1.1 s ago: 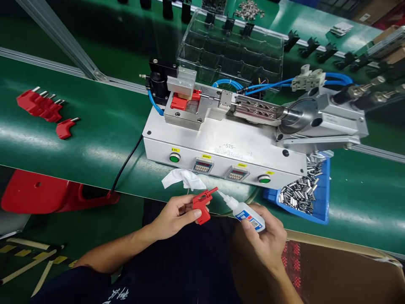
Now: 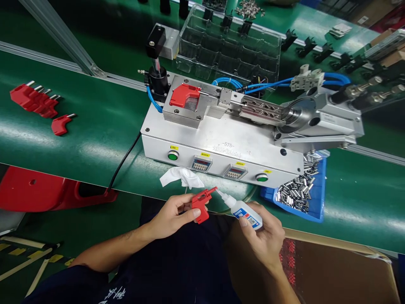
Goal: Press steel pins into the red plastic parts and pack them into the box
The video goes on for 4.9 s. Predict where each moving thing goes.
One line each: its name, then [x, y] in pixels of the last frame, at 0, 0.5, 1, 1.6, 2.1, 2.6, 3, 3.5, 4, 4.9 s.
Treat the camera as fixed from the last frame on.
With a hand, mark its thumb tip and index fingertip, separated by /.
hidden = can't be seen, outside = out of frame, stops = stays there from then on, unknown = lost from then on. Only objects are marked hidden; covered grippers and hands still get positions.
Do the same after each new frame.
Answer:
red plastic part: [201, 205] [201, 207] [186, 200] [145, 177] [152, 178] [154, 178] [159, 172] [159, 171] [157, 169] [198, 85]
red plastic part: [183, 94] [183, 94] [183, 94] [183, 94] [183, 94] [183, 94] [183, 94] [183, 94] [187, 89] [244, 146]
white glue bottle: [244, 213] [242, 212] [227, 198] [233, 193] stops
steel pin: hidden hidden hidden hidden hidden [367, 187] [236, 102] [216, 90] hidden hidden
left hand: [202, 209]/[207, 207] [203, 210]/[208, 205] [188, 201]/[188, 194] [148, 176]/[147, 173] [154, 177]/[154, 173] [155, 178]/[157, 173] [159, 172]/[164, 169] [159, 172]/[164, 168] [156, 170]/[163, 168] [188, 83]/[200, 84]
right hand: [240, 211]/[238, 210] [238, 212]/[236, 209] [226, 197]/[223, 191] [296, 193]/[288, 190] [287, 187]/[291, 189] [372, 204]/[345, 182] [242, 105]/[239, 108] [220, 91]/[211, 92] [199, 83]/[195, 90] [260, 143]/[251, 144]

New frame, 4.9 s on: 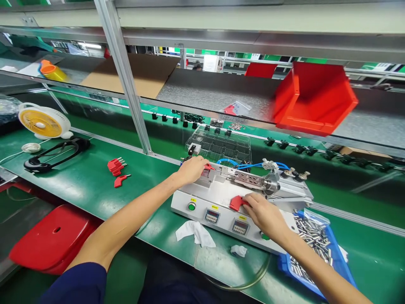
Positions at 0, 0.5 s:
left hand: [202, 165]/[207, 166] [205, 181]/[206, 171]
right hand: [246, 201]/[241, 202] [258, 218]/[259, 222]

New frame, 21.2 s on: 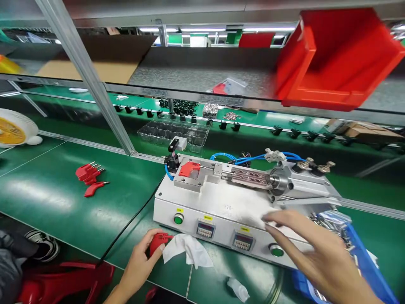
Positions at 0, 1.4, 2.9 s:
red plastic part: [189, 169] [203, 169] [236, 213]
red plastic part: [159, 242] hidden [189, 169]
right hand: [269, 227]/[265, 222] [209, 166]/[209, 170] [278, 254]/[274, 244]

